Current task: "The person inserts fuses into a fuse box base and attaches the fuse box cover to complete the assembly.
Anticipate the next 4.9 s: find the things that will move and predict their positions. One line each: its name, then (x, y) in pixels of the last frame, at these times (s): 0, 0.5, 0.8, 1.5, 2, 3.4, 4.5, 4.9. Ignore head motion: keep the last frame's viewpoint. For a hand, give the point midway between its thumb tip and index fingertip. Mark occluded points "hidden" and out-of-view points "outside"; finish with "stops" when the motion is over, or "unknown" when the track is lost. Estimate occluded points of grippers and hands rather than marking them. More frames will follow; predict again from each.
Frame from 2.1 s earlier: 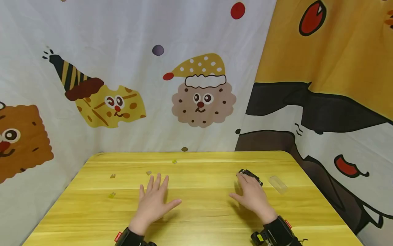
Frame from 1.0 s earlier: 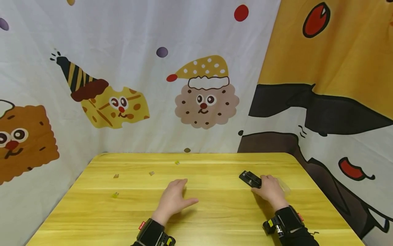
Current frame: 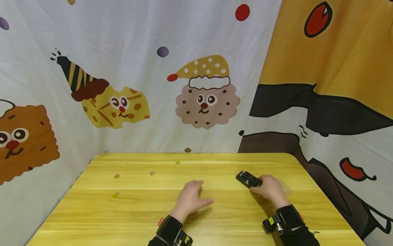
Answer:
black fuse box base: (249, 180) (234, 182) (224, 184) (212, 189) (205, 190) (203, 193) stops
left hand: (210, 192) (213, 187) (213, 185) (208, 190) (201, 194) (198, 197) (182, 165) (181, 162)
right hand: (258, 187) (242, 188) (233, 190) (219, 193) (212, 194) (210, 196) stops

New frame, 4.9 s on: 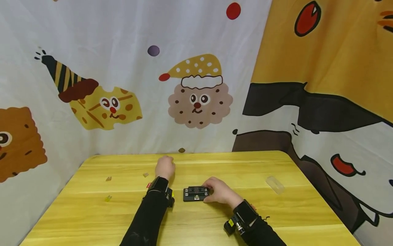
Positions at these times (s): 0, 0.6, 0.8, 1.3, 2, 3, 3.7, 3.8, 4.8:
small yellow blade fuse: hidden hidden hidden hidden hidden (187, 171) (199, 182) (200, 183) (203, 186)
left hand: (175, 162) (173, 163) (173, 164) (172, 163) (172, 167) (189, 171) (200, 182) (202, 183) (204, 186)

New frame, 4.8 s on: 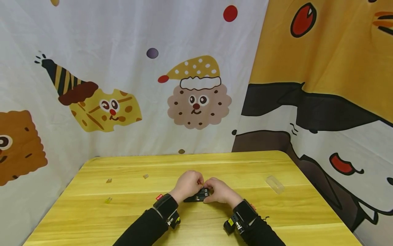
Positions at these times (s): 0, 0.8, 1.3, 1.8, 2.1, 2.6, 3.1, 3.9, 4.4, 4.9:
left hand: (204, 186) (204, 188) (204, 188) (204, 189) (204, 189) (204, 189) (203, 187) (161, 176) (148, 174) (145, 179)

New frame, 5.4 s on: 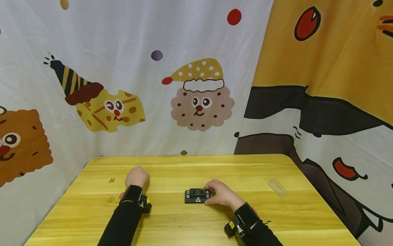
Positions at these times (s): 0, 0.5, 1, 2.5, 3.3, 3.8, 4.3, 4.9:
small amber blade fuse: hidden hidden hidden (182, 173) (198, 186) hidden hidden hidden
left hand: (146, 178) (148, 178) (149, 178) (183, 173) (199, 186) (206, 189) stops

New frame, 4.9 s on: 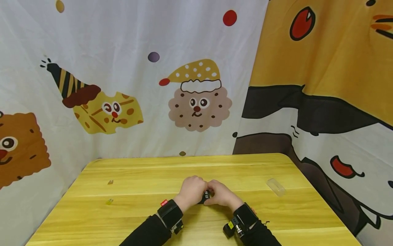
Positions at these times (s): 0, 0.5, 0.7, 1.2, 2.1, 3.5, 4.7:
left hand: (205, 192) (205, 192) (205, 192) (204, 192) (204, 191) (172, 199) (114, 183)

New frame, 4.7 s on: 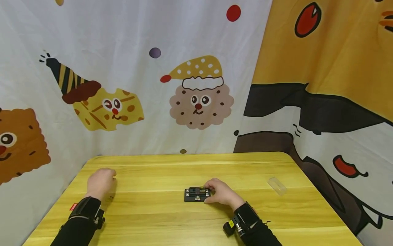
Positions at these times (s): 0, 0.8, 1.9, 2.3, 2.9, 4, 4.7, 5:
small amber blade fuse: hidden hidden hidden hidden (136, 171) (178, 181) (190, 186) (193, 188)
left hand: (114, 181) (111, 183) (114, 183) (117, 177) (133, 173) (179, 182) (192, 186) (193, 187)

